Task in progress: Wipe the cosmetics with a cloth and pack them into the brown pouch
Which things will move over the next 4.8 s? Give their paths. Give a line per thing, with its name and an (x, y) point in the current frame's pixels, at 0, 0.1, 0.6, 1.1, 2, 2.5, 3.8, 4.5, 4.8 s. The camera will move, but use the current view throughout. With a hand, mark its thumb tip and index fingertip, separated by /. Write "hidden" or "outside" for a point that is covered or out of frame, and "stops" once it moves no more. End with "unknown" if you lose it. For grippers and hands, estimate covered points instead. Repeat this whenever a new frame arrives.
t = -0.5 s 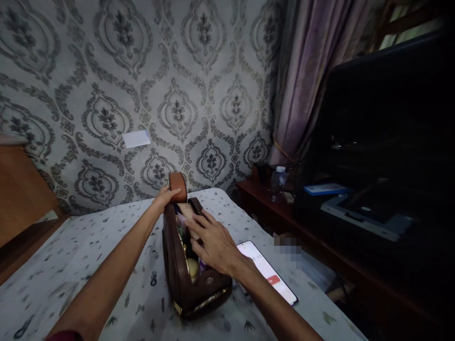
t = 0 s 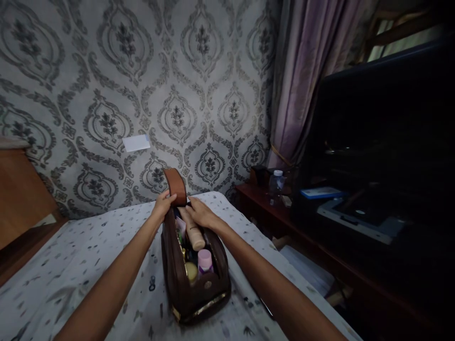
left hand: (180, 194)/(179, 191) (180, 194)/(179, 191) (179, 194)/(178, 190) (180, 195)/(181, 193) (182, 202)/(185, 199) (182, 213)/(189, 204) (186, 280)/(182, 273) (189, 280)/(191, 256) (190, 275)/(189, 248)

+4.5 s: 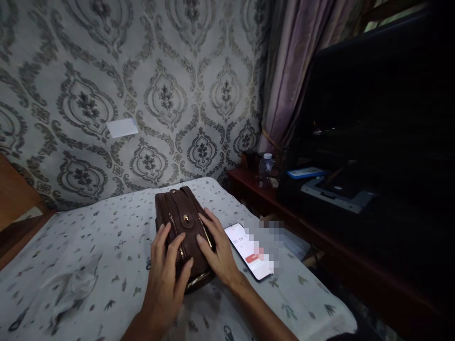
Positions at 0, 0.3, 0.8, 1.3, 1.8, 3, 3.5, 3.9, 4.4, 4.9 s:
left hand: (183, 256)/(184, 236) (185, 252)/(182, 229) (184, 247)/(178, 220) (181, 240)/(174, 213) (181, 243)/(170, 213) (166, 191)/(165, 194) (166, 188)/(164, 189) (166, 187)/(164, 188) (180, 190)/(175, 189) (181, 189)/(175, 185)
right hand: (198, 235)/(197, 214) (199, 235)/(196, 213) (191, 222)/(183, 203) (192, 226)/(182, 206) (171, 232)/(178, 207) (169, 233)/(174, 213) (168, 233)/(174, 213) (168, 234)/(175, 213) (165, 235)/(174, 214) (163, 238)/(176, 211)

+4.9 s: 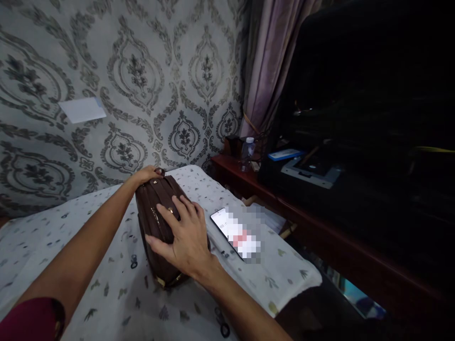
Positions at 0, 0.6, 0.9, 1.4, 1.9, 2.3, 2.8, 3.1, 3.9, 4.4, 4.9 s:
left hand: (165, 179)/(158, 176) (165, 174)/(155, 175) (164, 172)/(157, 175) (156, 179)/(148, 180) (148, 181)/(144, 184) (145, 179)/(144, 182) (161, 173)/(159, 175) (164, 172)/(162, 172) stops
right hand: (146, 236)/(159, 204) (145, 235)/(168, 202) stops

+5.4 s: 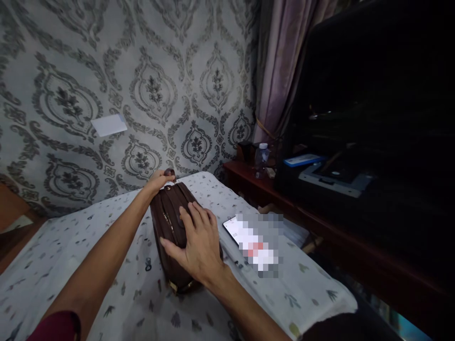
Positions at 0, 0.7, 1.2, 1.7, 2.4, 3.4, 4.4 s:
left hand: (176, 177)/(172, 179) (178, 177)/(176, 179) (172, 179)/(169, 181) (162, 186)/(156, 188) unknown

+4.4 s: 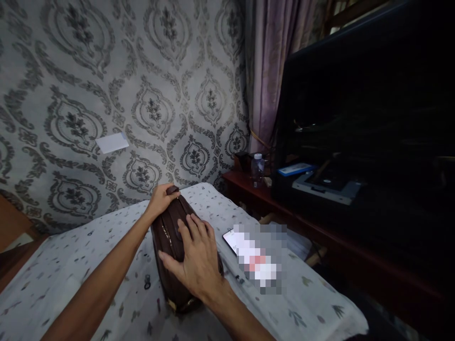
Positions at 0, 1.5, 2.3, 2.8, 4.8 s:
left hand: (180, 193)/(171, 196) (183, 198)/(178, 201) (159, 201)/(154, 204) (158, 199)/(156, 203) (164, 203)/(160, 205)

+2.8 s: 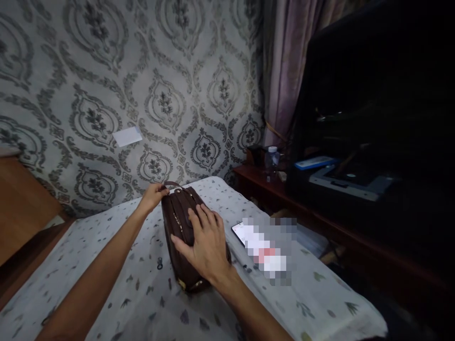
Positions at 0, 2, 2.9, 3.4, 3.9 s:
left hand: (170, 190)/(168, 194) (176, 193)/(172, 195) (194, 193)/(188, 194) stops
right hand: (173, 234)/(189, 210) (169, 237)/(189, 210) (170, 237)/(189, 209) (176, 249)/(190, 219) (180, 246)/(190, 218)

